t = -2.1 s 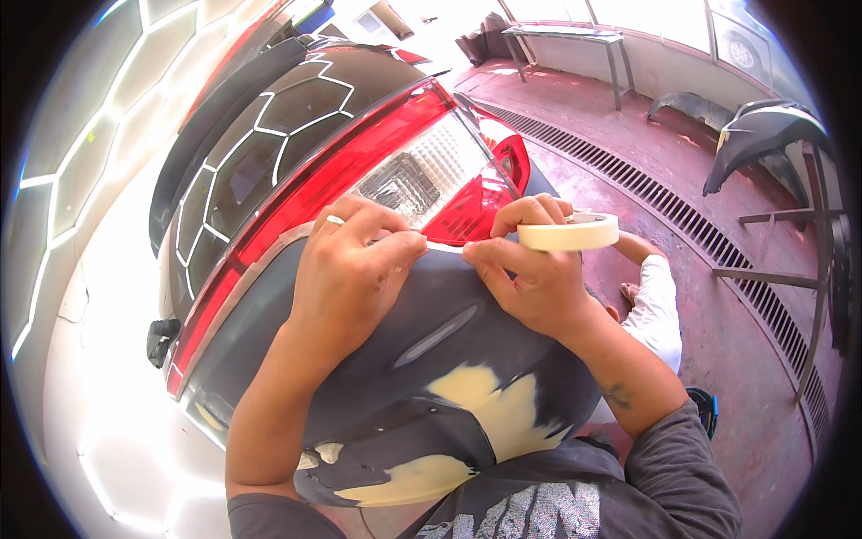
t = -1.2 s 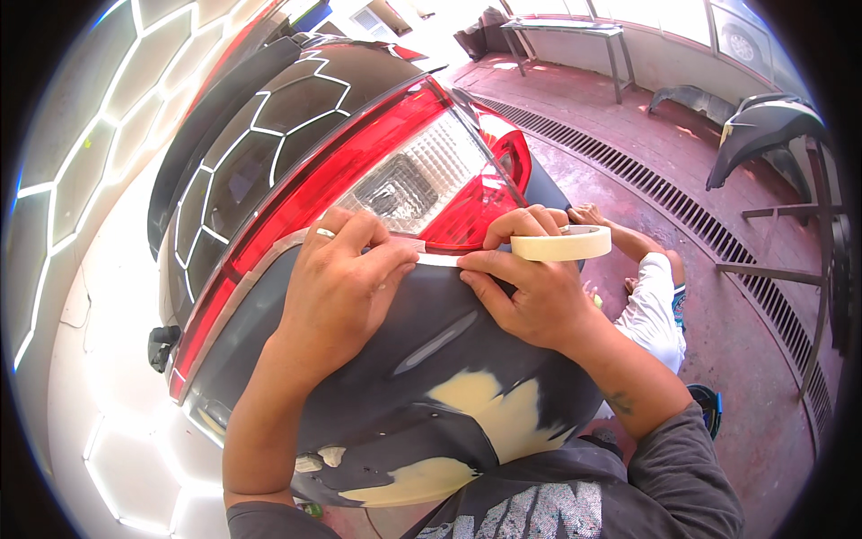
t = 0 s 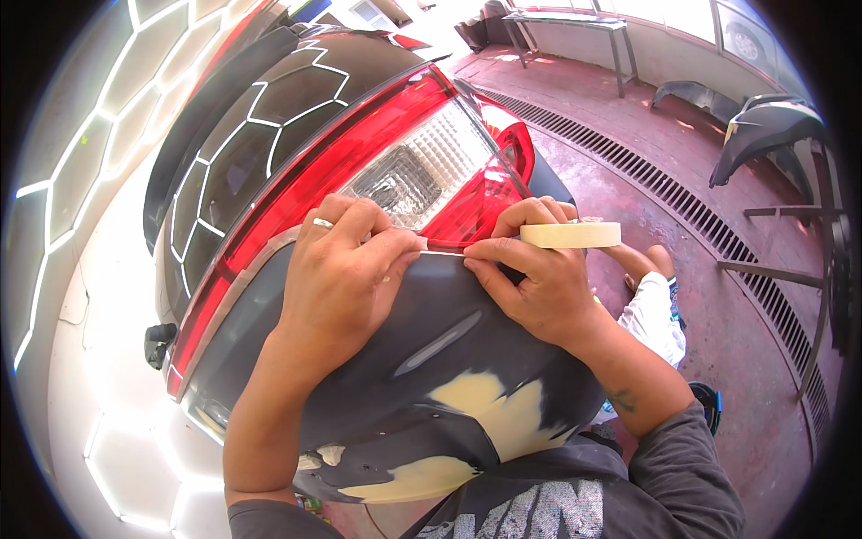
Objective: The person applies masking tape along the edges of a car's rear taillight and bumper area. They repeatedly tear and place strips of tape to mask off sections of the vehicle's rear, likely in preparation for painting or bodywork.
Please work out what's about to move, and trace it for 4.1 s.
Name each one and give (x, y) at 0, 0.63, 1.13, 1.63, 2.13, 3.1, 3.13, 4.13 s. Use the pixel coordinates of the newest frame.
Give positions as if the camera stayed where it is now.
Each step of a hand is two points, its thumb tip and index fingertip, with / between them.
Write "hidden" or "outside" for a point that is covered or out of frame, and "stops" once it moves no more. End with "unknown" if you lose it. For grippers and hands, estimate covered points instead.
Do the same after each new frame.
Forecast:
roll of masking tape: (570, 236) (568, 226) (584, 213) (560, 215) (589, 175) (577, 182) (576, 178) (517, 153)
short strip of masking tape: (442, 253) (440, 247) (435, 237) stops
left hand: (407, 253)/(411, 241) (405, 241)/(407, 234) (381, 226)/(386, 217) (304, 414)/(275, 404) (312, 455)/(286, 445) (312, 466)/(289, 458) (312, 466)/(288, 457) (308, 460)/(280, 449)
right hand: (473, 265)/(477, 260) (472, 259)/(478, 255) (490, 232)/(501, 230) (452, 247)/(476, 245) (444, 196)/(499, 159) (464, 227)/(473, 178) (463, 227)/(467, 178) (459, 224)/(393, 177)

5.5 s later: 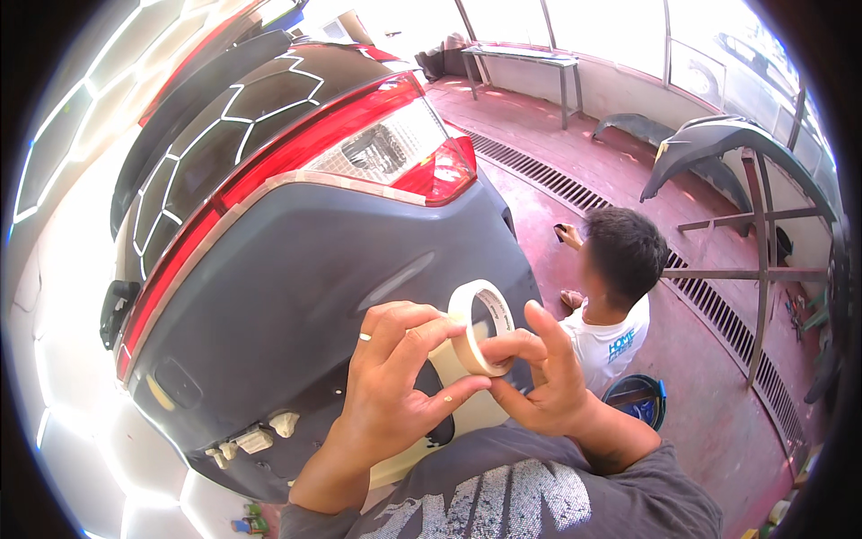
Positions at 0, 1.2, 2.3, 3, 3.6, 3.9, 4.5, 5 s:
roll of masking tape: (482, 327) (458, 353) (490, 277) (494, 263) (538, 174) (528, 185) (519, 207) (512, 195)
short strip of masking tape: hidden hidden (449, 316) (464, 288) (461, 194) (454, 195) (445, 198) (444, 199)
left hand: (479, 379)/(458, 329) (433, 388)/(409, 367) (422, 329)/(410, 330) (438, 307)/(427, 305) (418, 217)/(425, 191) (411, 223)/(422, 211) (404, 232)/(412, 220) (407, 233)/(408, 226)
right hand: (483, 380)/(521, 298) (455, 408)/(438, 376) (462, 305)/(436, 262) (473, 272)/(461, 244) (458, 221)/(462, 200) (451, 225)/(455, 212) (448, 232)/(451, 228) (445, 231)/(448, 221)

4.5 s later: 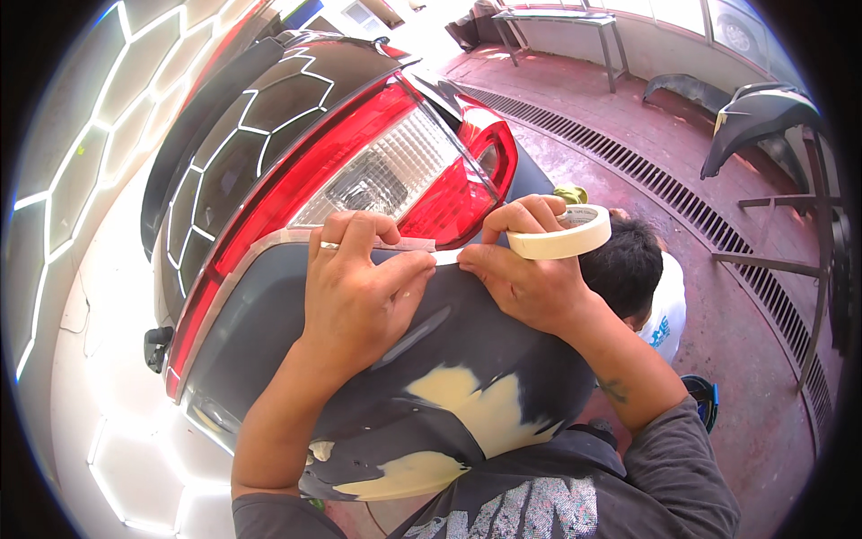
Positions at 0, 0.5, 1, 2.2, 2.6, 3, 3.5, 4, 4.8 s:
roll of masking tape: (560, 232) (552, 216) (542, 209) (540, 191) (571, 199) (537, 197) (581, 187) (585, 185) (547, 180)
left hand: (419, 273)/(426, 261) (423, 274)/(422, 266) (418, 266)/(421, 255) (421, 245)/(427, 241) (374, 228)/(371, 213) (303, 380)/(282, 369) (290, 459)/(271, 451) (290, 472)/(266, 463) (300, 461)/(270, 451)
right hand: (474, 266)/(475, 265) (470, 265)/(471, 256) (465, 260)/(466, 252) (464, 245)/(467, 237) (471, 236)/(477, 219) (447, 251)/(454, 236) (456, 217)/(502, 172) (473, 208)/(497, 177) (469, 234)/(427, 206)

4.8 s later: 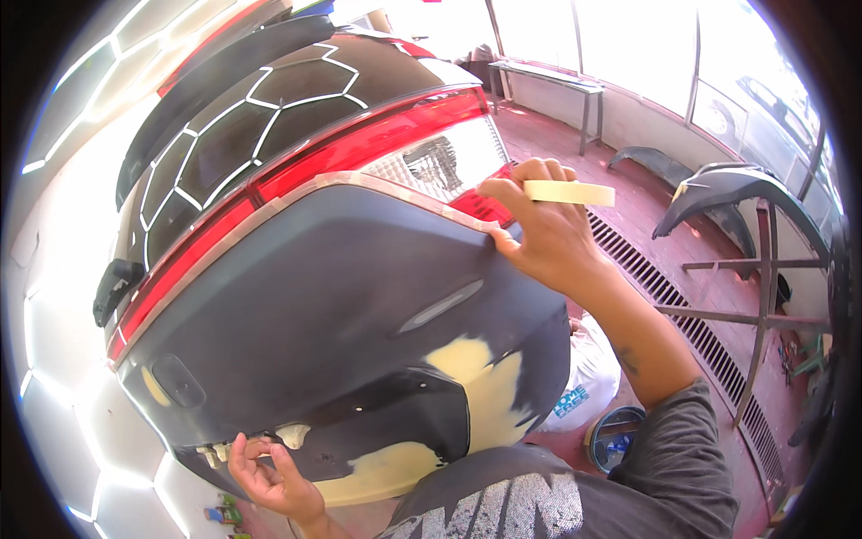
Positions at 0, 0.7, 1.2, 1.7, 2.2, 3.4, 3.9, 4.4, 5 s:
roll of masking tape: (570, 193) (623, 208) (560, 335) (533, 345) (540, 344) (573, 301) (658, 214) (591, 229) (575, 219)
short strip of masking tape: hidden hidden hidden hidden hidden (550, 324) (537, 262) (519, 262) (500, 238)
left hand: (272, 446)/(238, 431) (274, 445)/(241, 429) (442, 407)/(427, 399) (525, 392)/(532, 342) (522, 386)/(520, 349) (518, 325)/(507, 326) (506, 288)/(496, 283) (495, 284)/(504, 275) (474, 273)/(486, 256)
right hand: (496, 226)/(479, 193) (551, 221)/(532, 187) (541, 379)/(602, 275) (532, 392)/(552, 301) (528, 391)/(538, 307) (560, 298)/(563, 256) (666, 207)/(677, 189) (522, 274)/(528, 256) (518, 251)/(515, 241)

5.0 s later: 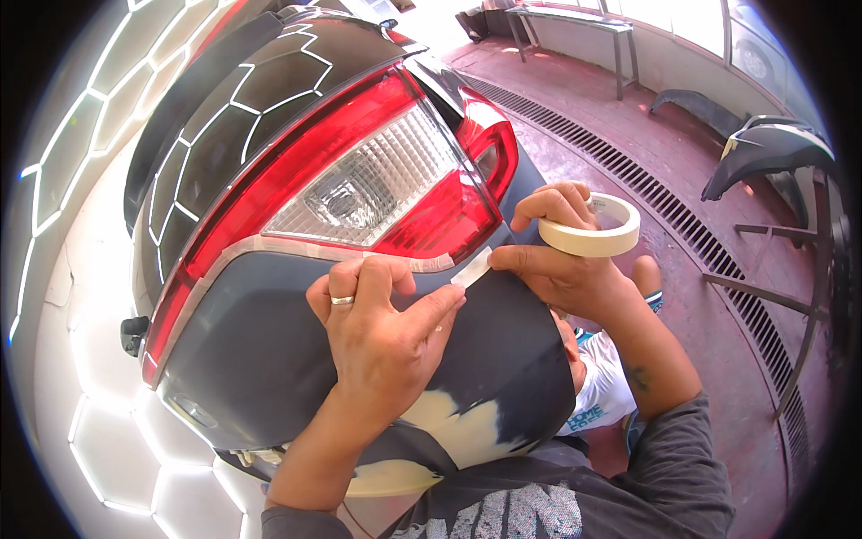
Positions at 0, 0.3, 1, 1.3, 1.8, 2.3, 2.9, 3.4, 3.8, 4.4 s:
roll of masking tape: (590, 225) (580, 220) (568, 215) (570, 211) (583, 201) (565, 198) (602, 206) (605, 347) (596, 376) (595, 377)
short strip of masking tape: (471, 269) (465, 265) (461, 263) (464, 261) (466, 255) (459, 255) (468, 243) stops
left hand: (446, 309)/(456, 293) (439, 304)/(446, 292) (433, 296)/(439, 278) (437, 292)/(442, 274) (436, 290)/(441, 272) (431, 277)/(433, 262) (411, 260)/(412, 241) (450, 248)/(479, 190) (447, 225)/(464, 145) (458, 221)/(517, 168)
right hand: (512, 269)/(500, 264) (505, 264)/(499, 259) (495, 258)/(489, 252) (496, 255)/(492, 248) (498, 255)/(496, 234) (482, 245)/(486, 238) (516, 212)/(525, 201) (525, 337)/(541, 316) (519, 361)/(537, 339) (521, 363)/(538, 344)

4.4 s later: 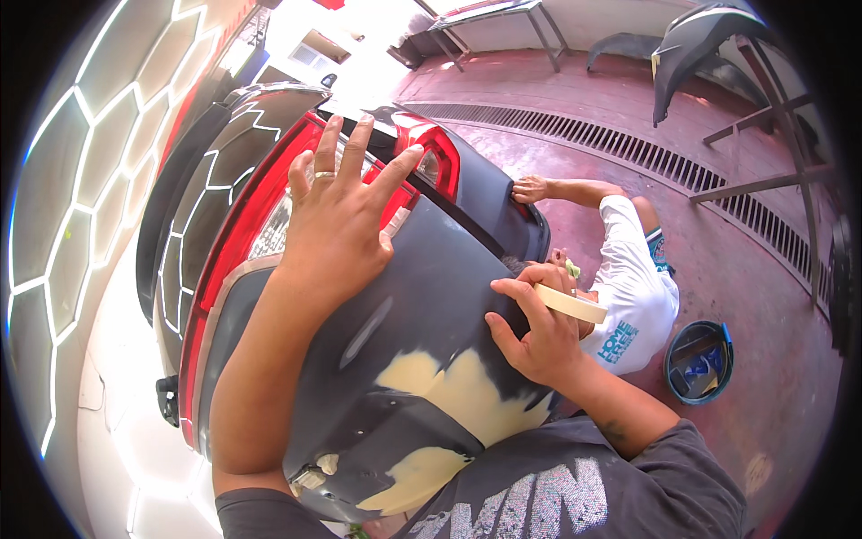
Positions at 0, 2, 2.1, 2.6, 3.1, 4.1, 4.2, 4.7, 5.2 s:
roll of masking tape: (570, 303) (546, 319) (533, 322) (495, 317) (489, 332) (457, 359) (458, 388) (462, 293) (589, 120)
short strip of masking tape: hidden hidden hidden hidden hidden hidden hidden (452, 337) (362, 256)
left hand: (390, 208)/(415, 149) (414, 276)/(394, 222) (430, 262)/(398, 201) (441, 367)/(406, 329) (485, 383)/(453, 352) (448, 406)/(429, 396) (443, 413)/(423, 407) (442, 345)/(430, 352) (362, 285)/(355, 289)
right hand: (495, 315)/(499, 288) (520, 347)/(529, 267) (515, 343)/(518, 264) (513, 362)/(517, 249) (504, 376)/(463, 305) (479, 408)/(435, 346) (471, 413)/(423, 359) (462, 305)/(416, 277) (563, 103)/(560, 79)

